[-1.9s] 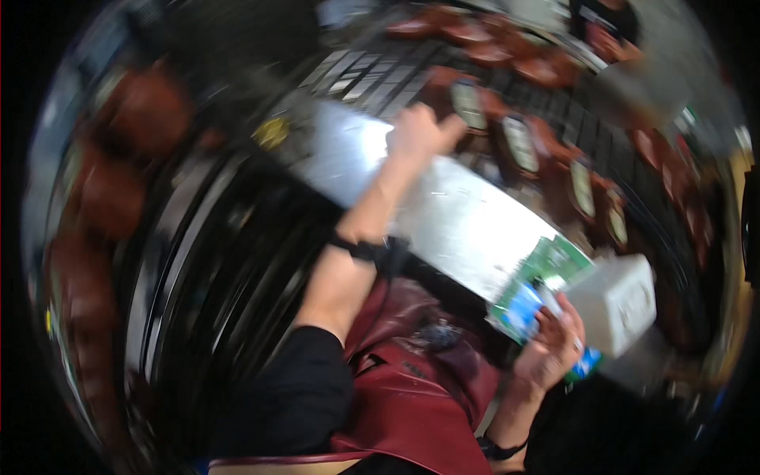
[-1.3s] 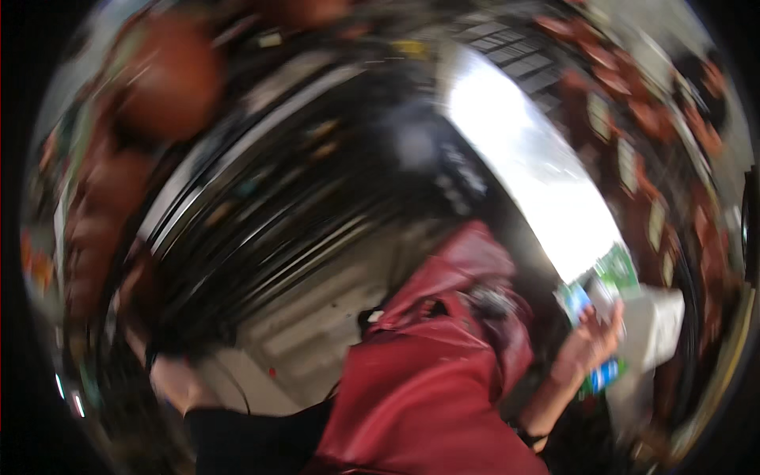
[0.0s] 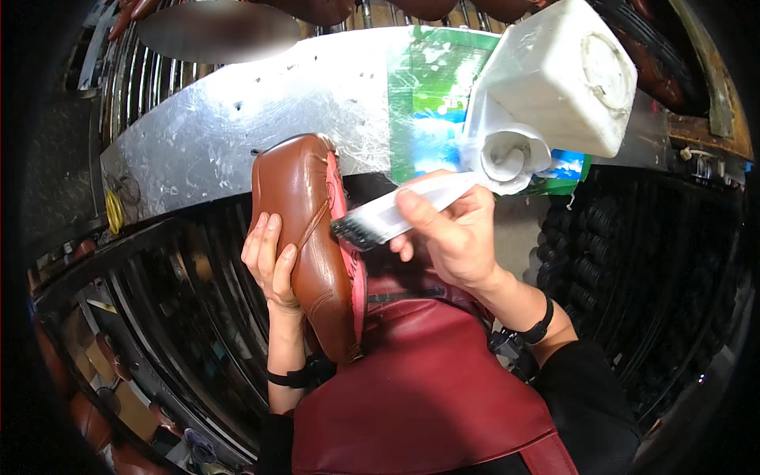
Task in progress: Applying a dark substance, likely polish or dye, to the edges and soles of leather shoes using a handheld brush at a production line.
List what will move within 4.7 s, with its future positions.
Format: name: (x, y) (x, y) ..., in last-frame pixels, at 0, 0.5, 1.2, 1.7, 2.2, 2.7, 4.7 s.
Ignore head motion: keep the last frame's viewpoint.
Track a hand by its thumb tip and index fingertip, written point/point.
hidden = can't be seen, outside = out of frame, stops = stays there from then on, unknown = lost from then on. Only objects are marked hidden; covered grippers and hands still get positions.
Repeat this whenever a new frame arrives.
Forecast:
white brush with black bristles: (404, 209) (365, 147) (417, 313) (465, 393) (513, 186) (527, 188) (376, 198)
brown leather shoe: (309, 243) (312, 250) (323, 254) (307, 213) (227, 84) (347, 231) (276, 202)
left hand: (309, 240)/(287, 244) (299, 244)/(290, 244) (313, 240)/(291, 219) (300, 202)/(259, 152) (245, 163)/(193, 101) (309, 283)/(291, 220) (217, 208)/(217, 176)
right hand: (406, 196)/(400, 196) (359, 131)/(358, 134) (413, 319)/(413, 305) (450, 418)/(438, 389) (519, 180)/(513, 172) (555, 172)/(533, 180) (391, 160)/(372, 197)

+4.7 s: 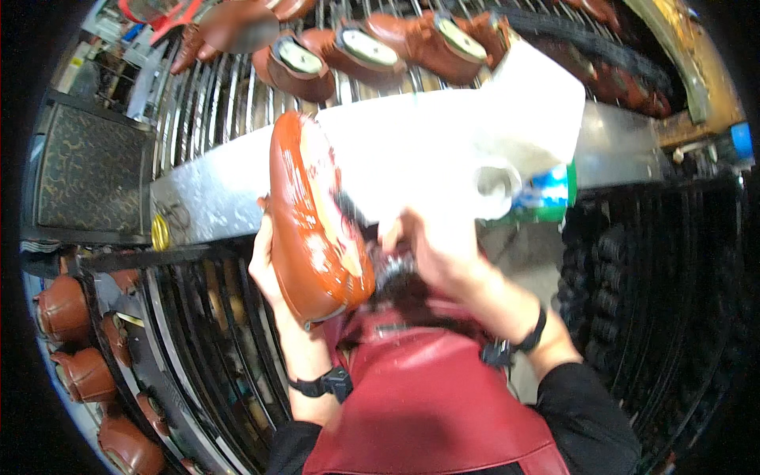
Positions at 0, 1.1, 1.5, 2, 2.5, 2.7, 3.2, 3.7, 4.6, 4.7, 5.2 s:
white brush with black bristles: (386, 208) (431, 184) (452, 220) (502, 202) (445, 215) (397, 227) (390, 221) (434, 274) (420, 152) (437, 175) (508, 204)
brown leather shoe: (315, 223) (265, 84) stops
brown leather shoe: hidden hidden hidden (282, 260) (340, 259) (339, 256) (340, 261) (350, 262) (313, 139) (305, 134) (361, 235)
left hand: (269, 222)/(270, 201) (250, 452)/(234, 458) (249, 349)/(217, 344) (269, 310)/(267, 274) (322, 255)/(313, 242) (333, 261)/(325, 256) (333, 255)/(326, 246) (345, 248)/(329, 225) (319, 195)/(301, 136) (312, 189)/(282, 134) (326, 269)/(317, 233)
right hand: (395, 181)/(383, 207) (454, 172)/(437, 170) (471, 202)/(458, 210) (495, 196)/(499, 195) (465, 197)/(451, 205) (405, 214)/(400, 214) (394, 210)/(391, 218) (436, 286)/(427, 279) (419, 169)/(411, 149) (438, 173)/(435, 167) (520, 188)/(507, 197)

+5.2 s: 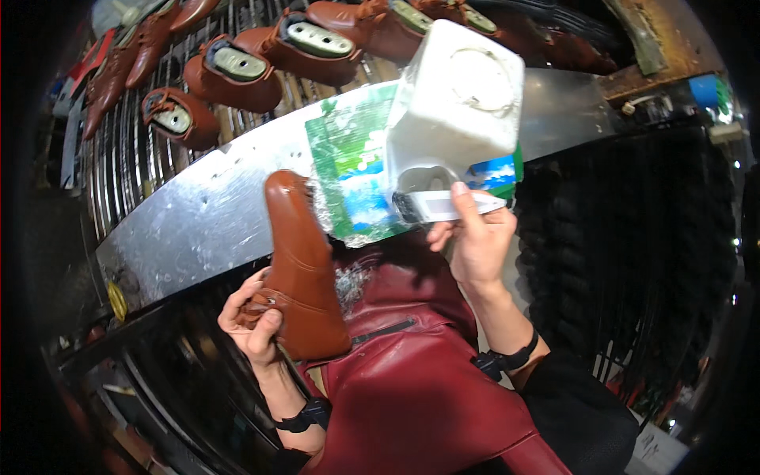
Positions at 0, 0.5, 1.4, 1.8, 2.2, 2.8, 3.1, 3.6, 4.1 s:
white brush with black bristles: (445, 205) (395, 277) (396, 360) (378, 298) (333, 338) (300, 214) (295, 212) (334, 218) (393, 223)
brown leather shoe: (297, 271) (305, 294) (263, 274) (255, 290) (247, 311) (262, 284) (247, 287) (145, 152) (156, 134)
left hand: (272, 316)/(253, 280) (266, 339)/(263, 298) (209, 275)/(227, 254) (292, 300)/(242, 233) (301, 264)/(250, 234) (216, 331)/(218, 293) (208, 325)/(200, 294) (132, 125)/(117, 133) unknown
right hand: (456, 187)/(443, 198) (411, 267)/(400, 271) (400, 375)/(371, 351) (362, 327)/(326, 288) (399, 337)/(342, 245) (301, 213)/(293, 203) (284, 214)/(277, 213) (340, 210)/(331, 208) (417, 209)/(404, 214)

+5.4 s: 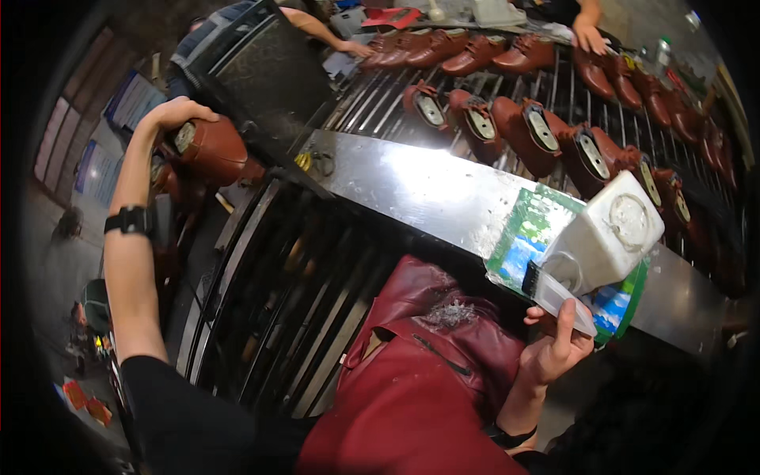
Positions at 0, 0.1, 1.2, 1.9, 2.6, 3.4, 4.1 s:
white brush with black bristles: (558, 297) (555, 295) (532, 283) (490, 228) (471, 290) (519, 208) (563, 292)
brown leather shoe: (211, 150) (217, 148) (428, 259) (422, 265) (430, 264) (462, 185) (435, 248)
left hand: (214, 115)/(208, 122) (216, 114)/(209, 117) (418, 262)/(416, 252) (417, 261)/(415, 251) (431, 253)/(430, 226) (441, 208)/(458, 158) (400, 252)/(409, 225)
right hand: (573, 300)/(564, 295) (570, 298)/(564, 293) (546, 277)/(537, 276) (495, 222)/(496, 222) (461, 292)/(464, 286) (509, 225)/(509, 194) (574, 283)/(562, 287)

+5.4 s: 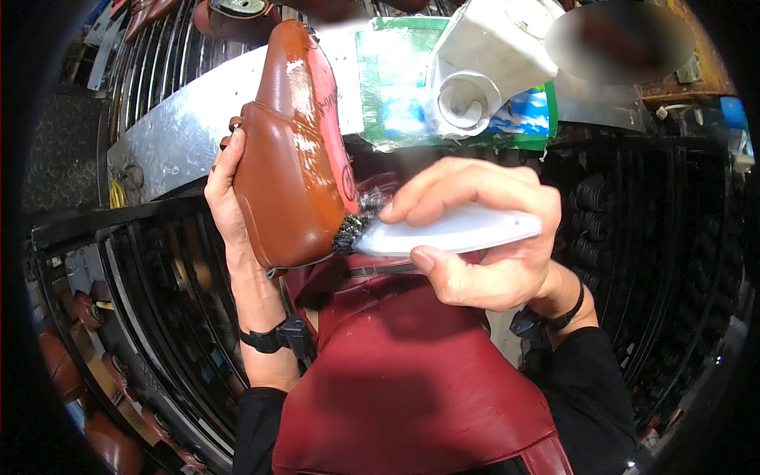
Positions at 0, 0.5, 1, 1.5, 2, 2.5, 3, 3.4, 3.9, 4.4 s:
white brush with black bristles: (439, 232) (403, 23) (413, 81) (423, 91) (458, 115) (478, 117) (380, 136) (344, 71) (398, 298) (438, 233)
brown leather shoe: (289, 154) (285, 142) (178, 68) (195, 38) stops
brown leather shoe: hidden hidden hidden hidden (66, 353) (190, 217) (302, 192) (304, 195) (305, 190) (318, 171)
left hand: (239, 136)/(260, 123) (304, 161)/(276, 122) (154, 55)/(152, 54) (143, 44)/(119, 59) unknown
right hand: (425, 251)/(417, 217) (393, 33)/(375, 5) (442, 67)/(417, 82) (450, 73)/(438, 86) (486, 99)/(473, 109) (470, 111)/(476, 109) (391, 122)/(383, 127) (341, 65)/(341, 72) (418, 317)/(396, 285) (431, 259)/(421, 220)

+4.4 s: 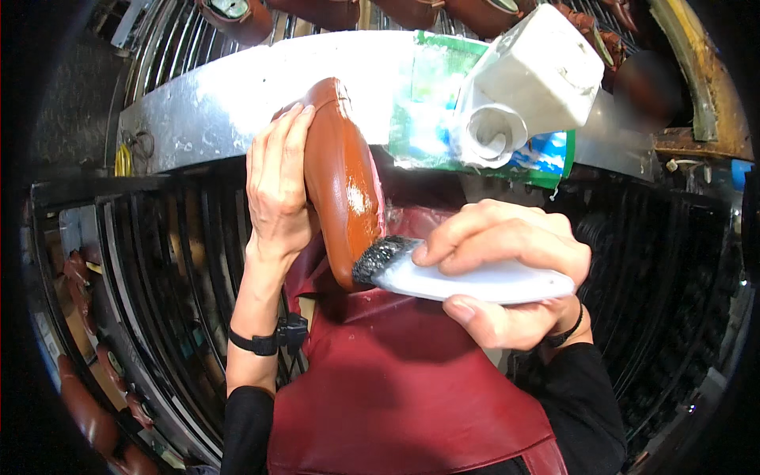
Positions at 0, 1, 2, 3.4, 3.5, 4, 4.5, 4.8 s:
white brush with black bristles: (461, 275) (508, 150) (413, 305) (411, 107) (425, 104) (454, 104) (481, 157) (538, 172)
brown leather shoe: (338, 180) (300, 123) (332, 176) (204, 65) (185, 44) (218, 15) stops
left hand: (320, 165)/(309, 107) (263, 159)/(255, 115) (283, 171)/(302, 146) (171, 54)/(169, 50) (169, 25)/(160, 30) (171, 24)/(142, 28) unknown
right hand: (449, 297)/(448, 262) (511, 142)/(505, 144) (399, 304)/(407, 291) (434, 100)/(408, 104) (454, 98)/(427, 99) (478, 102)/(456, 104) (497, 152)/(478, 149) (545, 169)/(537, 159)

